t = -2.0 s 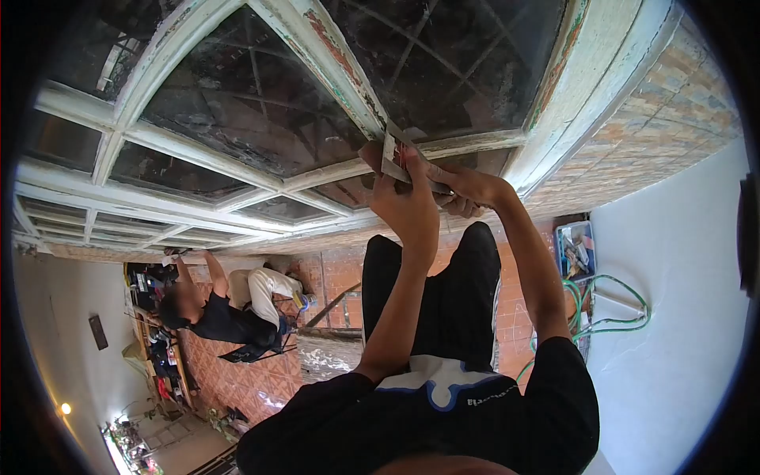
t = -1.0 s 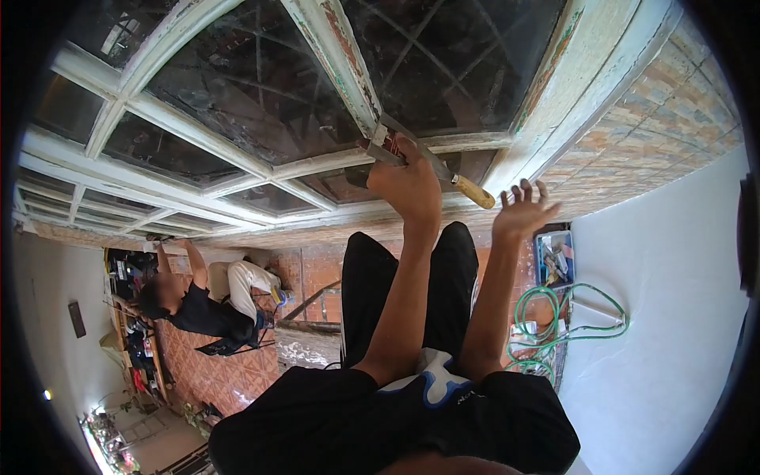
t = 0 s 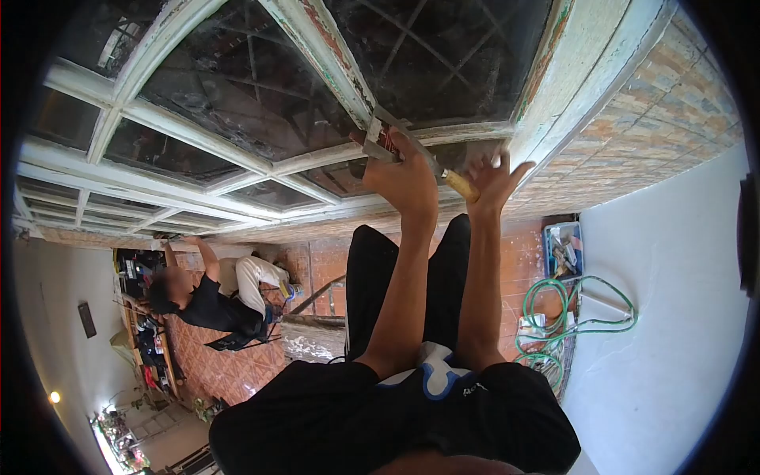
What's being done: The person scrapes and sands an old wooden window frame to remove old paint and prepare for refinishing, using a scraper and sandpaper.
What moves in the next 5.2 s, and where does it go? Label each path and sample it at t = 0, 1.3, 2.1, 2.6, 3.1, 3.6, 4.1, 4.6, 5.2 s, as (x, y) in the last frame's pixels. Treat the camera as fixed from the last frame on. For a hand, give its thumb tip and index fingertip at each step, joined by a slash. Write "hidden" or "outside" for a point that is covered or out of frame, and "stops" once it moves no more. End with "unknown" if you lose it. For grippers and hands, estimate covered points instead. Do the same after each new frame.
metal scraper with wooden handle: (414, 150) (408, 148) (404, 147) (401, 141) (399, 152) (405, 146) (406, 142) (398, 148) (398, 142)
reddish-brown piece of sandpaper: (359, 138) (359, 142) (358, 141) (354, 134) (358, 146) (354, 137) (357, 139) (358, 133) (362, 122)
left hand: (397, 133)/(401, 135) (395, 137)/(397, 135) (393, 135)/(394, 135) (389, 127)/(384, 124) (391, 143)/(397, 146) (388, 128)/(390, 128) (392, 128)/(386, 127) (399, 134)/(394, 136) (411, 121)/(393, 119)
right hand: (534, 163)/(493, 152) (531, 181)/(498, 177) (539, 181)/(509, 177) (530, 187)/(500, 179) (535, 187)/(503, 182) (515, 172)/(478, 161) (527, 164)/(487, 153) (443, 154)/(447, 175) (506, 151)/(468, 142)

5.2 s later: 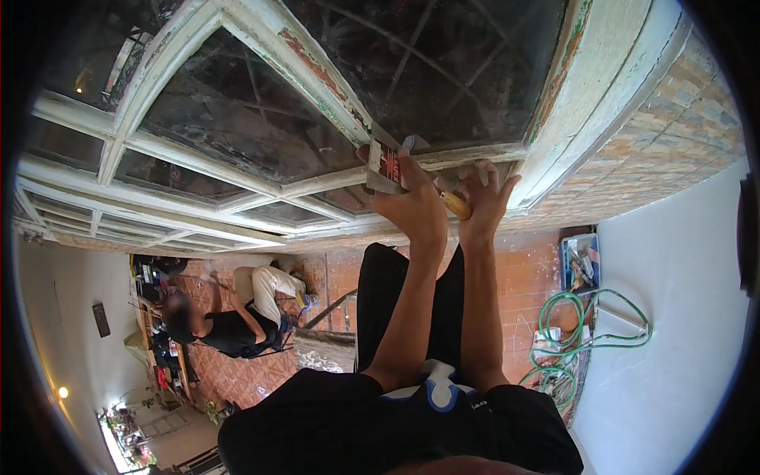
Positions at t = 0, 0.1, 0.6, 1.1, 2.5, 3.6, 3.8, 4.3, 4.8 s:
metal scraper with wooden handle: (404, 171) (403, 170) (407, 169) (402, 173) (400, 178) (396, 180) (387, 167) stops
reddish-brown piece of sandpaper: (363, 154) (362, 153) (400, 164) (438, 176) (438, 180) (432, 181) (422, 173) (426, 176) (431, 175)
left hand: (414, 153)/(397, 149) (411, 149)/(392, 146) (410, 151)/(395, 149) (404, 153)/(399, 154) (399, 157)/(399, 154) (395, 159)/(408, 153) stops
right hand: (518, 176)/(479, 167) (539, 194)/(507, 177) (535, 190)/(500, 168) (558, 204)/(529, 193) (584, 207)/(557, 188) (567, 205)/(535, 192) (523, 190)/(488, 175) (535, 200)/(501, 187) (550, 207)/(518, 197)

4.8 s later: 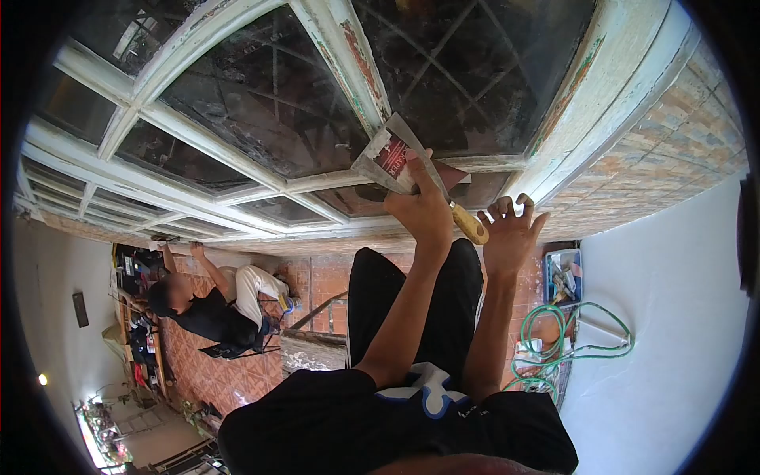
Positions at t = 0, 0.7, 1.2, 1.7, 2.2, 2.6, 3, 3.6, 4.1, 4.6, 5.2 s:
metal scraper with wooden handle: (410, 170) (405, 167) (398, 177) (395, 176) (391, 174) (390, 173) (394, 179) (442, 215) (429, 190) stops
reddish-brown piece of sandpaper: (448, 176) (444, 173) (434, 184) (432, 187) (425, 188) (421, 188) (418, 197) (370, 216) (387, 208) (404, 207) (413, 217)
left hand: (415, 153)/(427, 153) (411, 149)/(418, 148) (402, 160)/(412, 157) (395, 159)/(409, 161) (398, 160)/(405, 162) (392, 157)/(404, 168) (390, 164)/(402, 181) (366, 214)/(364, 203) (392, 215)/(398, 200) (405, 186)/(419, 199) (411, 183)/(425, 194)
right hand: (547, 213)/(519, 202) (534, 205)/(498, 184) (538, 215)/(510, 201) (488, 296)/(497, 258) (432, 278)/(450, 246) (422, 265)/(441, 241) (409, 259)/(407, 247) (414, 270)/(418, 246) (424, 217)/(420, 229) (413, 220)/(407, 232) (451, 244)/(426, 237)

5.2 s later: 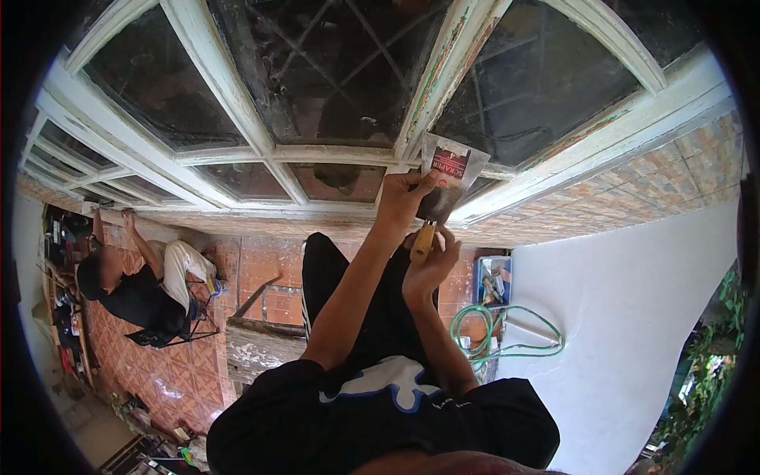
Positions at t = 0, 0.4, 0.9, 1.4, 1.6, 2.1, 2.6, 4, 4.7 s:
metal scraper with wooden handle: (443, 188) (437, 185) (442, 187) (445, 190) (443, 189) (440, 185) (436, 184) (442, 161) (437, 177)
reddish-brown piece of sandpaper: (430, 207) (437, 213) (439, 217) (452, 219) (446, 217) (445, 216) (442, 208) (437, 183) (435, 196)
left hand: (438, 174)/(442, 187) (434, 174)/(437, 184) (436, 174)/(439, 187) (440, 173)/(445, 184) (437, 174)/(441, 184) (437, 177)/(440, 182) (433, 171)/(436, 179) (440, 155)/(441, 162) (434, 168)/(437, 176)
right hand: (456, 237)/(430, 228) (424, 238)/(408, 221) (434, 235)/(412, 214) (424, 239)/(421, 222) (426, 258)/(404, 241) (418, 251)/(398, 232) (432, 230)/(403, 208) (442, 217)/(412, 193) (430, 235)/(402, 216)

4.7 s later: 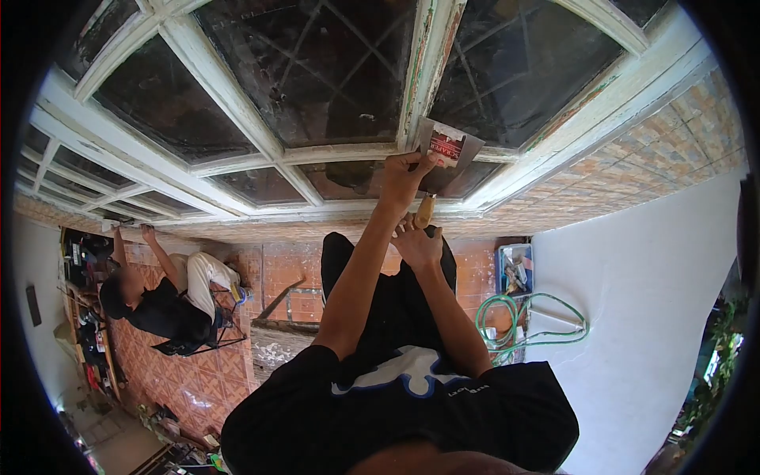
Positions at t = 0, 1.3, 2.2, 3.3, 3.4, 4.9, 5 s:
reddish-brown piece of sandpaper: (438, 183) (445, 180) (446, 195) (448, 190) (451, 187) (446, 198) (447, 198)
right hand: (442, 224)/(412, 207) (438, 215)/(413, 192) (448, 223)/(414, 203) (448, 210)/(416, 187) (448, 211)/(419, 186) (439, 232)/(405, 215) (439, 233)/(405, 216)

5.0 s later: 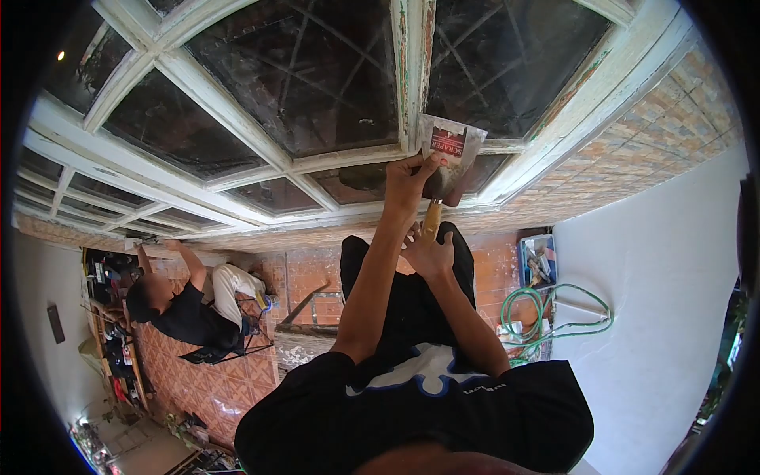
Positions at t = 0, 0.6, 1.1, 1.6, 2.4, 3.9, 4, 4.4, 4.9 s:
reddish-brown piece of sandpaper: (451, 194) (454, 191) (452, 191) (453, 189) (436, 185) (445, 189) (446, 190) (444, 187) (453, 187)
right hand: (451, 230)/(416, 215) (454, 227)/(420, 209) (449, 222)/(424, 202) (451, 212)/(415, 193) (440, 226)/(406, 211) (413, 229)/(411, 197) (407, 216)/(404, 193) (445, 214)/(413, 192) (447, 236)/(418, 215)

